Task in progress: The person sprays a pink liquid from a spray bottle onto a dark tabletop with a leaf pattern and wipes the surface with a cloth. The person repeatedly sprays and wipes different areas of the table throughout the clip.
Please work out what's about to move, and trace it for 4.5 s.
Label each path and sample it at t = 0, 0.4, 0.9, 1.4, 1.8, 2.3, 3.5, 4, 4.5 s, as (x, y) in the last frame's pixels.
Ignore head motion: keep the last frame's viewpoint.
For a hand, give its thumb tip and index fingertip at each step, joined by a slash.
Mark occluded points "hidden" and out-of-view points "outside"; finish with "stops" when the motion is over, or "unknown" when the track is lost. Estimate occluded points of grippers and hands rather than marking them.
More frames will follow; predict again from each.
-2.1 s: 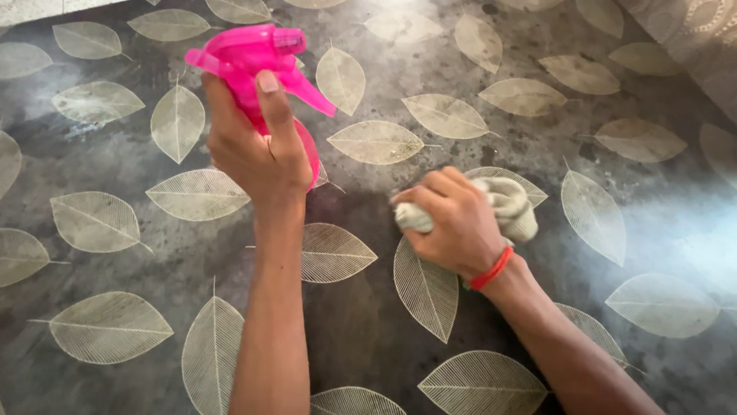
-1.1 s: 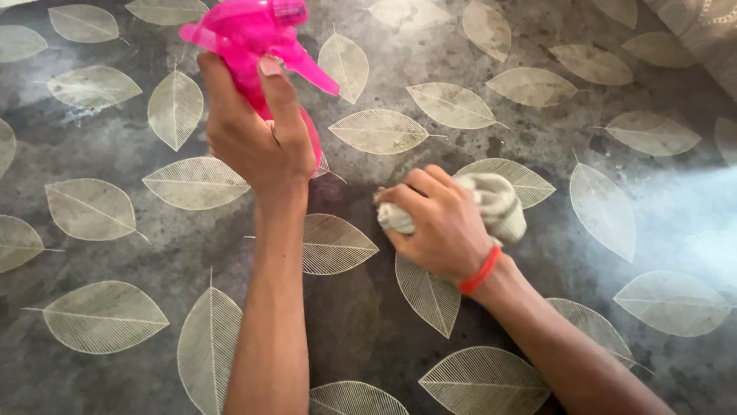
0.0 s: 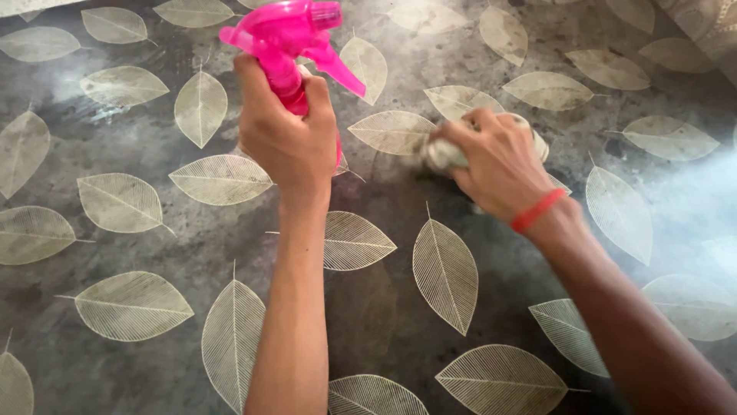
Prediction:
pink spray bottle: (293, 85) (290, 85) (287, 87) (287, 88) (289, 87) (290, 81) (295, 86) (298, 86) (311, 93)
off-white cloth: (484, 145) (467, 157) (443, 107) (409, 157) (425, 110) (551, 127) (524, 167) (471, 164) (432, 164)
left hand: (311, 77)/(273, 59) (302, 73)/(274, 60) (303, 74)/(271, 63) (300, 78)/(270, 62) (304, 77)/(265, 55) (304, 77)/(264, 52) (306, 79)/(265, 57) (310, 77)/(275, 60) (348, 84)/(302, 46)
right hand: (447, 169)/(435, 137) (406, 197)/(417, 167) (379, 120)/(395, 88) (354, 182)/(366, 136) (365, 106)/(376, 92) (490, 109)/(505, 99) (468, 164)/(472, 144) (420, 165)/(419, 142) (379, 160)/(381, 139)

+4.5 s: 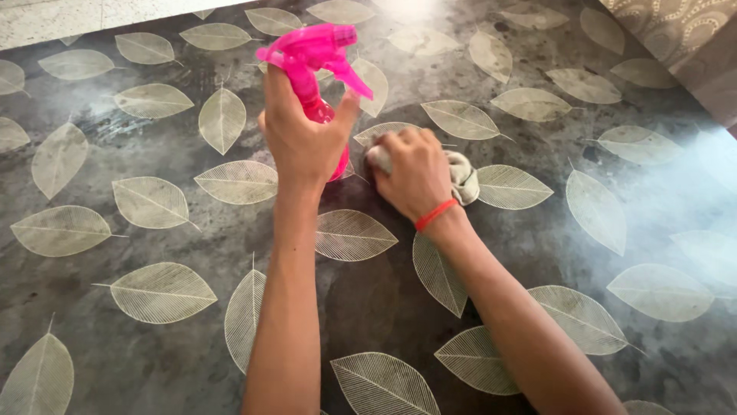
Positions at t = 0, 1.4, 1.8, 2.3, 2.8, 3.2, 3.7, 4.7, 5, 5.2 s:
pink spray bottle: (316, 101) (231, 120) (184, 160) (184, 160) (131, 120) (167, 131) (169, 125) (166, 125) (172, 125) (178, 124)
off-white cloth: (428, 171) (412, 164) (411, 164) (410, 166) (389, 176) (389, 160) (374, 178) (341, 176) (346, 169) (329, 176)
left hand: (350, 93)/(308, 58) (301, 100)/(214, 61) (253, 141)/(202, 102) (257, 141)/(214, 104) (178, 97)/(97, 69) (201, 85)/(124, 74) (191, 88)/(84, 72) (203, 85)/(92, 79) (210, 82)/(101, 68) (212, 81)/(124, 75)
right hand: (378, 166)/(381, 146) (355, 155)/(366, 140) (358, 154)/(367, 138) (358, 159)/(367, 141) (333, 172)/(341, 155) (334, 147)/(346, 130) (325, 180)/(321, 158) (283, 179)/(290, 167) (285, 157)/(292, 145) (271, 193)/(269, 181)

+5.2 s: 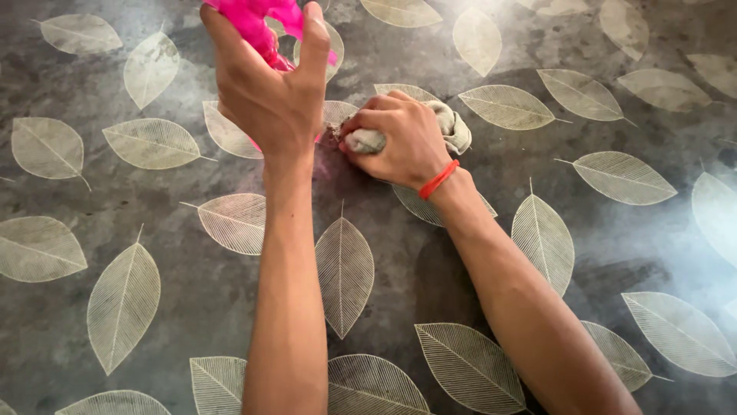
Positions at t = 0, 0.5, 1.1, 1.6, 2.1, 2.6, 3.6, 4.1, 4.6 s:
pink spray bottle: (274, 55) (274, 57) (271, 51) (272, 53) (265, 55) (272, 58) (293, 76) hidden hidden
off-white cloth: (412, 131) (389, 138) (412, 132) (458, 109) (573, 117) (503, 101) (462, 105) stops
left hand: (314, 8)/outside (317, 8)/outside (318, 3)/outside (318, 11)/(238, 2) (310, 5)/outside (314, 16)/(231, 3) (323, 25)/(278, 60) unknown
right hand: (350, 144)/(349, 131) (331, 169)/(328, 152) (353, 146)/(347, 126) (413, 93)/(414, 71) (546, 80)/(561, 69) (462, 71)/(470, 58) (405, 87)/(412, 67) (406, 91)/(415, 73) (411, 85)/(425, 72)

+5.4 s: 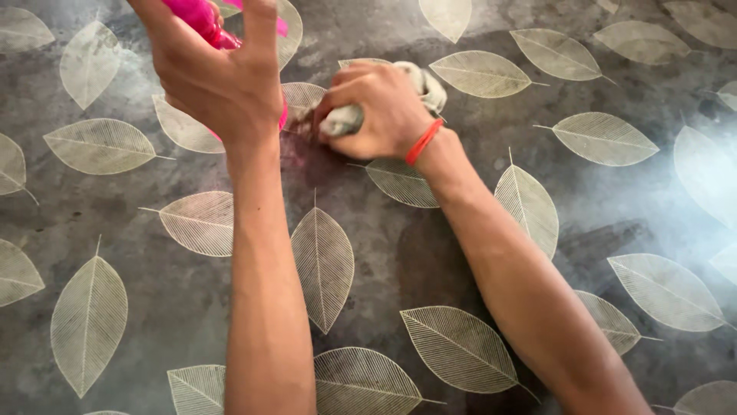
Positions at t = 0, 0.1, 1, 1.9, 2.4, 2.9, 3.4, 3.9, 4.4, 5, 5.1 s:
pink spray bottle: (225, 37) (222, 34) (214, 33) (201, 21) (184, 18) (182, 23) (185, 26) (185, 27) (193, 28) stops
off-white cloth: (380, 104) (375, 110) (391, 199) (383, 135) (430, 197) (484, 167) (487, 163) (482, 163) (468, 184) (491, 164) (508, 152)
left hand: outside outside outside outside outside outside outside outside (225, 7)/outside outside outside
right hand: (331, 135)/(323, 120) (322, 148)/(313, 134) (346, 241)/(337, 223) (323, 147)/(316, 111) (402, 218)/(381, 181) (444, 175)/(425, 145) (440, 157)/(427, 115) (438, 154)/(429, 124) (419, 185)/(409, 158) (444, 165)/(429, 140) (458, 147)/(449, 119)

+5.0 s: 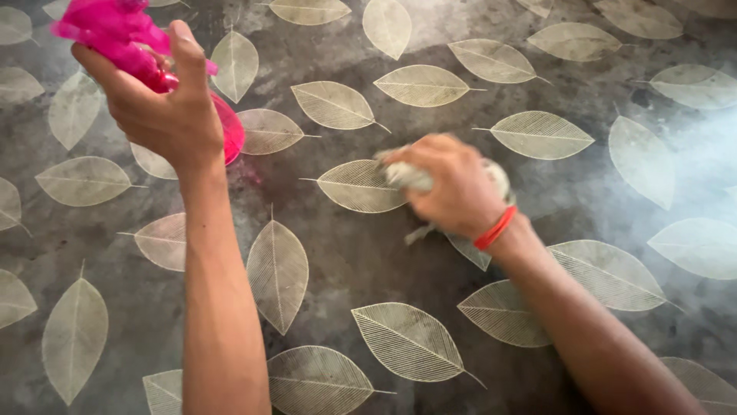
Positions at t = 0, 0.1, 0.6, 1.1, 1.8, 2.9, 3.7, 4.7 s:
pink spray bottle: (164, 76) (164, 76) (185, 81) (255, 99) (331, 96) (307, 99) (296, 103) (307, 107)
off-white cloth: (447, 182) (461, 171) (456, 168) (433, 185) (428, 177) (508, 203) (483, 226) (474, 233)
left hand: (183, 51)/(89, 33) (188, 50)/(94, 29) (230, 61)/(167, 33) (323, 95)/(281, 60) (372, 74)/(341, 55) (370, 109)/(289, 58) (349, 102)/(273, 51) (344, 88)/(284, 52)
right hand: (405, 186)/(389, 164) (417, 169)/(405, 145) (411, 167)/(400, 144) (390, 199)/(375, 178) (384, 179)/(375, 156) (463, 202)/(458, 176) (443, 229)/(427, 206) (425, 237)/(414, 218)

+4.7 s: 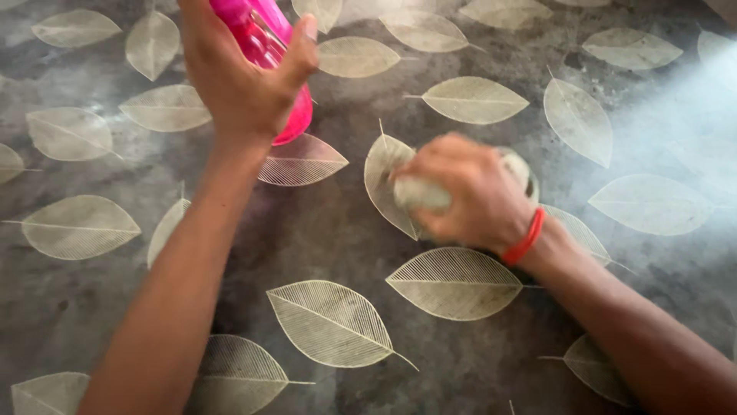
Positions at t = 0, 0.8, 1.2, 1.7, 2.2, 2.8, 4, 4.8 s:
pink spray bottle: (265, 48) (262, 49) (301, 65) (371, 90) (354, 85) (300, 102) (292, 101) (392, 159)
off-white cloth: (463, 189) (435, 207) (426, 210) (414, 239) (474, 212) (483, 191) (533, 156) (578, 96)
left hand: (307, 27)/outside (306, 26)/outside (343, 47)/(294, 11) (427, 81)/(356, 8) (404, 97)/(329, 16) (318, 116)/(259, 11) (331, 114)/(269, 34) (472, 217)/(452, 125)
right hand: (409, 198)/(395, 176) (391, 231)/(370, 207) (391, 243)/(364, 220) (376, 275)/(345, 242) (431, 227)/(418, 203) (455, 188)/(446, 169) (521, 165)/(505, 140) (561, 110)/(558, 82)

